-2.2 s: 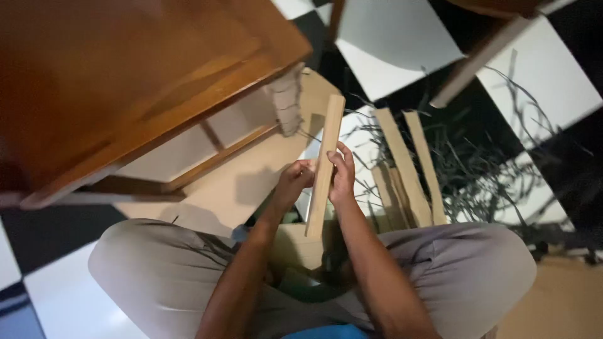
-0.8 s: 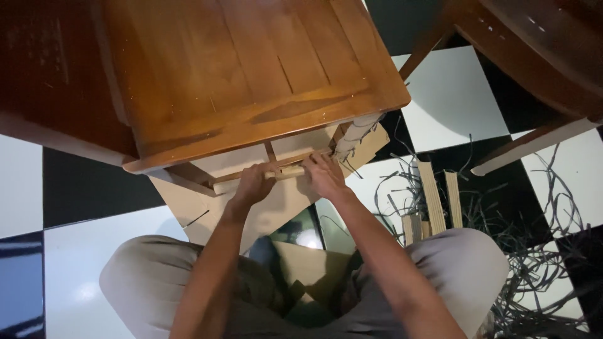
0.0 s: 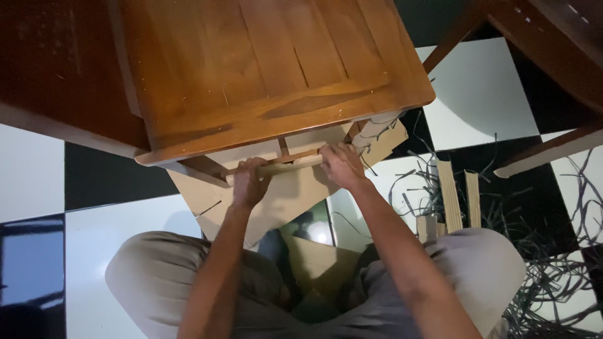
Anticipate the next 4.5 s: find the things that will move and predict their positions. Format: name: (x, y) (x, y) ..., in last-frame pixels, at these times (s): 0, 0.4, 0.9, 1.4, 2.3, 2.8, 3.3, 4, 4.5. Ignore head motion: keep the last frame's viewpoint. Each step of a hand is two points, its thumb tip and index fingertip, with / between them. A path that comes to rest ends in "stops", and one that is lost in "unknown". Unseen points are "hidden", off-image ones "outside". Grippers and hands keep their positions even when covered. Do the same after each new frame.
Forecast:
dark tying strip: hidden hidden hidden hidden (397, 223) (383, 219) (370, 210) (352, 208) (343, 182)
left hand: (273, 170)/(267, 165) (267, 166)/(266, 153) (285, 172)/(277, 156) (349, 219)/(352, 213) (372, 233)/(372, 230) (375, 216)/(374, 218) (360, 219)/(357, 220) (339, 221)/(335, 226) (335, 168)/(339, 155)
right hand: (323, 165)/(324, 155) (325, 160)/(325, 155) (332, 172)/(328, 155) (376, 221)/(375, 212) (392, 246)/(399, 233) (373, 233)/(370, 234) (366, 202)/(361, 203) (371, 172)/(366, 169) (349, 184)/(346, 184)

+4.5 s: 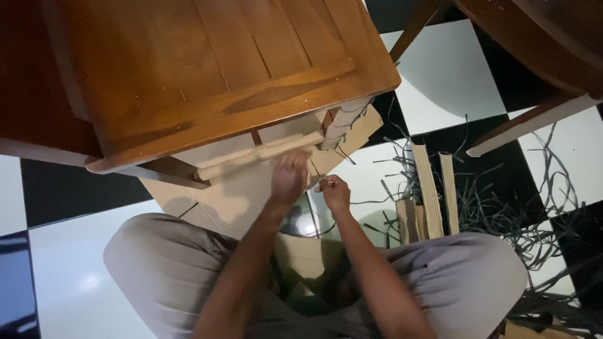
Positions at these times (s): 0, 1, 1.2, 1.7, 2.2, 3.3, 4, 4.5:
folded cardboard strip: (261, 154) (261, 169) (260, 171) (258, 170) (257, 167) (254, 167) (255, 175) (256, 172)
dark tying strip: (317, 181) (302, 176) (301, 182) (302, 185) (312, 154) stops
left hand: (305, 168)/(308, 155) (281, 150)/(283, 146) (282, 147)/(294, 139) (291, 146)/(297, 135) (297, 141)/(295, 132) (297, 145)/(293, 150) (299, 151)/(295, 148) (301, 151)/(296, 143)
right hand: (322, 182)/(320, 182) (310, 150)/(310, 153) (308, 145)/(311, 154) (306, 147)/(310, 154) (314, 154)/(311, 161) (324, 146)/(309, 149) (299, 160)/(316, 154) (310, 158)/(310, 166)

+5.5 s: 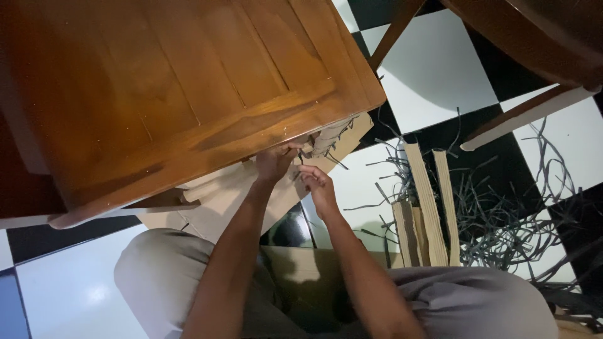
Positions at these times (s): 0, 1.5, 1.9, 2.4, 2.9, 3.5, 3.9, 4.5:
left hand: (296, 153)/(297, 149) (301, 158)/(293, 164) (305, 157)/(296, 164) (300, 157)/(295, 163) (296, 160)/(291, 161) (290, 150)/(284, 153) (285, 145)/(271, 140) (293, 153)/(294, 146)
right hand: (306, 177)/(301, 166) (314, 161)/(313, 159) (312, 159)/(309, 156) (311, 162)/(306, 159) (311, 162)/(308, 158) (320, 168)/(317, 168) (319, 169)/(314, 168) (314, 164)/(312, 155)

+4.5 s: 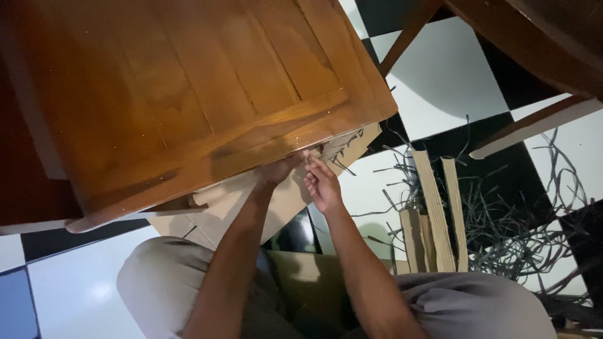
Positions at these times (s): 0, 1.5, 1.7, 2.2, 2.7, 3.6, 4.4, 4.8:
left hand: (293, 155)/(294, 148) (303, 160)/(294, 163) (303, 160)/(295, 161) (303, 158)/(293, 162) (301, 148)/(288, 149) (309, 153)/(305, 142) (341, 227)/(345, 223) (336, 236)/(337, 234)
right hand: (313, 167)/(311, 157) (307, 164)/(306, 159) (308, 165)/(306, 159) (305, 164)/(305, 158) (308, 166)/(308, 165) (333, 208)/(330, 209) (391, 223)/(396, 213) (392, 224)/(393, 210)

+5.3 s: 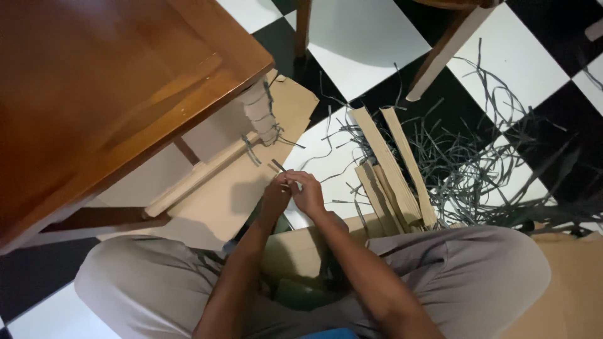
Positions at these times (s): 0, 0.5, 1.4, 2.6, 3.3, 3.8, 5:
folded cardboard strip: (202, 174) (202, 174) (205, 174) (223, 179) (209, 175) stops
dark tying strip: (306, 164) (276, 175) (258, 187) (232, 201) (215, 167) (217, 166) (222, 173)
left hand: (289, 183)/(293, 182) (269, 184)/(270, 186) (202, 165)/(203, 162) (224, 169)/(220, 161) (212, 164)/(210, 163) (216, 172)/(214, 171) (216, 169)/(214, 170)
right hand: (290, 180)/(283, 176) (270, 182)/(269, 179) (267, 191)/(268, 194) (220, 174)/(219, 174) (212, 159)/(215, 169) (218, 156)/(220, 162) (222, 176)/(224, 178)

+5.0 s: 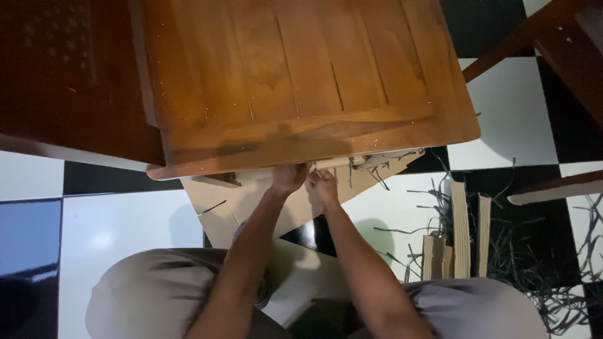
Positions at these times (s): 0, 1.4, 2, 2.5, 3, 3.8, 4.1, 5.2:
left hand: (310, 165)/(306, 164) (316, 167)/(318, 166) (313, 166)/(316, 163) (312, 171)/(314, 168) (312, 169)/(309, 169) (301, 150)/(292, 143) (305, 148)/(291, 138) (319, 160)/(315, 166)
right hand: (310, 174)/(312, 177) (320, 170)/(316, 165) (323, 169)/(320, 165) (319, 171)/(314, 171) (318, 170)/(315, 170) (321, 173)/(318, 172) (322, 176)/(318, 175) (320, 166)/(315, 167)

